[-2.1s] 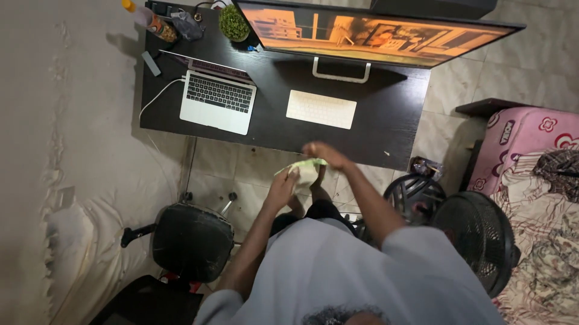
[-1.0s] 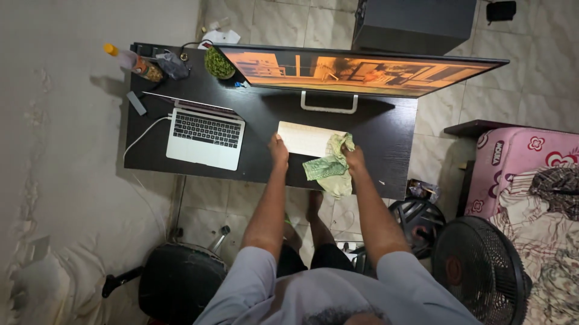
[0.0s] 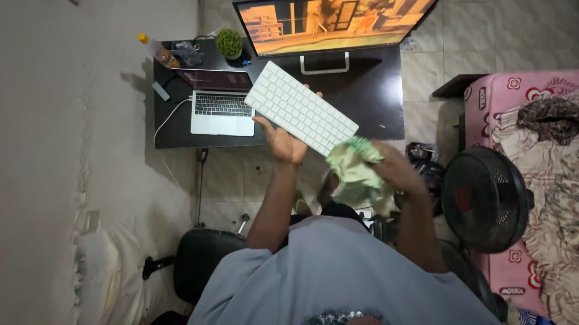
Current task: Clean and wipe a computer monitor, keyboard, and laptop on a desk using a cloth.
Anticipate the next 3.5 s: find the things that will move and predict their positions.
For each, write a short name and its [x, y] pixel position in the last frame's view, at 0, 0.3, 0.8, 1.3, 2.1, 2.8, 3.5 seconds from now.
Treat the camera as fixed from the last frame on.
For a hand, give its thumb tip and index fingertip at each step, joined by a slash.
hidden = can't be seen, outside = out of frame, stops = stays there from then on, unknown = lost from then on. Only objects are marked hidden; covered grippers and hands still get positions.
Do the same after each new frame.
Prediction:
white wireless keyboard: [301, 110] [323, 146] [340, 169] [356, 182] [359, 188] [353, 213] [307, 229]
light green cloth: [358, 172] [361, 148] [341, 201] [373, 179] [383, 192] [383, 201] [321, 244]
left hand: [252, 122]/[289, 86] [277, 152]/[308, 117] [291, 176]/[324, 139] [315, 201]/[337, 160] [316, 206]/[336, 164] [309, 227]/[332, 182] [263, 230]/[295, 194]
right hand: [361, 158]/[357, 147] [370, 148]/[373, 130] [344, 213]/[336, 193] [353, 190]/[358, 172] [355, 198]/[358, 177] [384, 201]/[385, 186] [316, 244]/[309, 237]

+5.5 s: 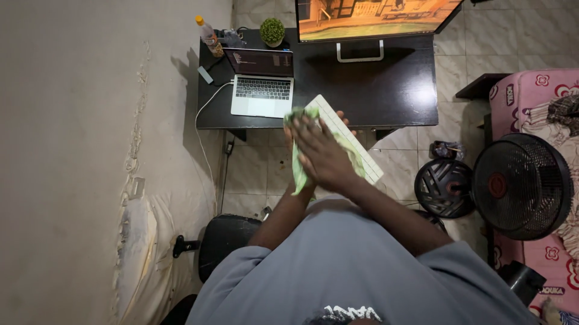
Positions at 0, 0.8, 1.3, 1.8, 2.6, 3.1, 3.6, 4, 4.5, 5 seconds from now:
white wireless keyboard: [339, 144] [338, 137] [343, 145] [355, 162] [328, 127] [325, 128] [327, 128] [321, 125] [310, 128] [315, 131]
light green cloth: [312, 144] [332, 123] [335, 130] [355, 123] [336, 128] [363, 157] [368, 118] [326, 137] [339, 130] [333, 131]
left hand: [302, 130]/[322, 107] [291, 129]/[326, 109] [297, 131]/[334, 110] [332, 133]/[352, 129] [321, 135]/[327, 129] [313, 133]/[320, 124] [320, 135]/[338, 131] [297, 131]/[327, 129] [292, 133]/[311, 124] [309, 140]/[321, 134]
right hand: [303, 150]/[298, 122] [316, 127]/[332, 96] [328, 154]/[325, 129] [355, 110]/[360, 102] [346, 123]/[353, 114] [369, 145]/[370, 141] [359, 130]/[372, 104] [327, 164]/[319, 143] [345, 143]/[346, 126] [340, 132]/[341, 120]

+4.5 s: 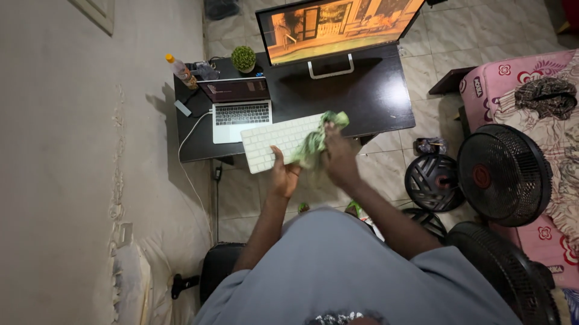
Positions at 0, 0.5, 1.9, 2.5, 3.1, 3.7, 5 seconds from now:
white wireless keyboard: [289, 143] [295, 145] [300, 152] [296, 158] [304, 155] [336, 144] [380, 133]
light green cloth: [318, 141] [312, 142] [291, 160] [309, 153] [308, 158] [342, 140] [428, 125]
left hand: [272, 151]/[291, 138] [291, 154]/[302, 147] [301, 168]/[303, 157] [299, 172]/[303, 163] [305, 180]/[307, 173] [339, 163]/[336, 153] [382, 142]/[378, 133]
right hand: [325, 152]/[324, 137] [319, 143]/[318, 131] [302, 162]/[299, 153] [310, 161]/[310, 150] [308, 169]/[307, 155] [345, 146]/[344, 136] [428, 120]/[433, 110]

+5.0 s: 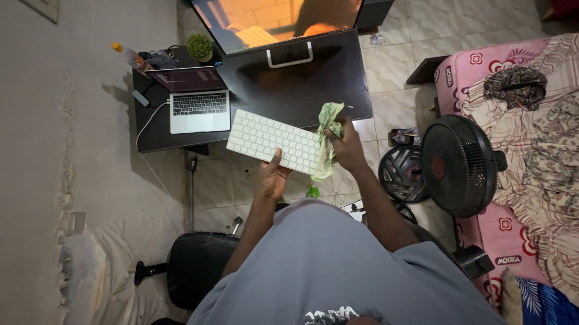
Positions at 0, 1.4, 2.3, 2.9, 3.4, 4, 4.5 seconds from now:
white wireless keyboard: [279, 143] [276, 155] [239, 143] [268, 116] [282, 113] [282, 117] [272, 128]
light green cloth: [327, 135] [328, 180] [315, 140] [298, 113] [309, 104] [333, 57] [325, 70]
left hand: [278, 153]/[279, 142] [273, 159]/[270, 148] [218, 134]/[232, 128] [256, 98]/[268, 98] [273, 96]/[280, 102] [269, 104]/[275, 107] [261, 117]/[269, 119]
right hand: [326, 131]/[334, 120] [320, 182]/[313, 177] [322, 144]/[318, 136] [310, 106]/[300, 107] [310, 91]/[307, 94] [323, 74]/[325, 68] [306, 64]/[315, 51]

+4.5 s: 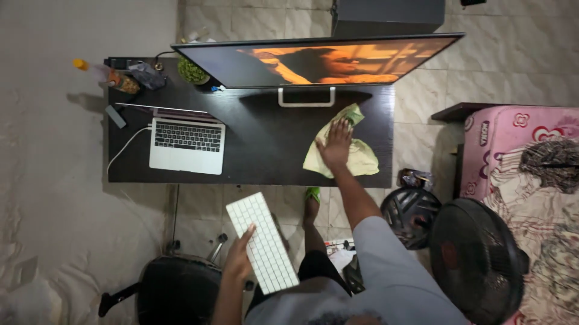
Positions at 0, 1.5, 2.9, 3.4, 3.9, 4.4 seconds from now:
white wireless keyboard: [262, 243] [245, 253] [279, 230] [283, 221] [293, 197] [293, 163]
light green cloth: [342, 149] [347, 161] [367, 159] [285, 154] [376, 129] [370, 154]
left hand: [250, 228]/[260, 222] [238, 237]/[249, 237] [269, 217]/[277, 214] [271, 209]/[279, 205] [278, 183]/[288, 180] [270, 157]/[281, 153]
right hand: [318, 137]/[333, 121] [324, 144]/[340, 133] [346, 139]/[369, 131] [263, 160]/[259, 145] [352, 123]/[359, 111] [349, 147]/[363, 131]

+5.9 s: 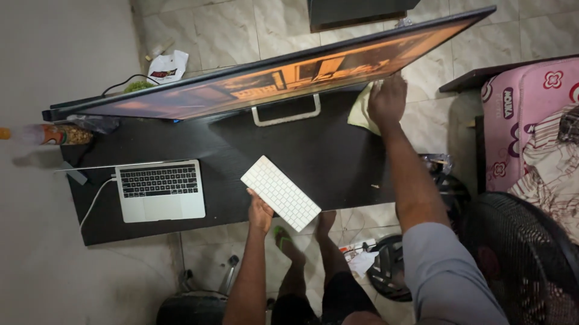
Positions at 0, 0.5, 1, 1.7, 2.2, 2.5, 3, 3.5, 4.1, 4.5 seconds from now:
white wireless keyboard: [280, 193] [276, 195] [248, 249] [238, 285] [220, 321] [214, 321] [230, 278] [278, 247] [310, 215] [318, 199]
light green cloth: [369, 107] [376, 176] [315, 197] [369, 198] [261, 194] [224, 220] [290, 224] [386, 215] [386, 217] [348, 216]
left hand: [248, 191]/[263, 182] [252, 193]/[265, 184] [236, 248]/[244, 233] [207, 281]/[225, 265] outside/[201, 302] outside/[191, 305] [188, 297]/[209, 270] [247, 267]/[264, 240] [283, 230]/[298, 214] [300, 211]/[315, 215]
right hand: [374, 85]/[387, 69] [367, 152]/[390, 138] [299, 192]/[314, 181] [351, 177]/[374, 165] [231, 193]/[241, 171] [200, 227]/[191, 209] [264, 237]/[258, 218] [374, 216]/[395, 203] [400, 205]/[400, 210] [357, 207]/[354, 212]

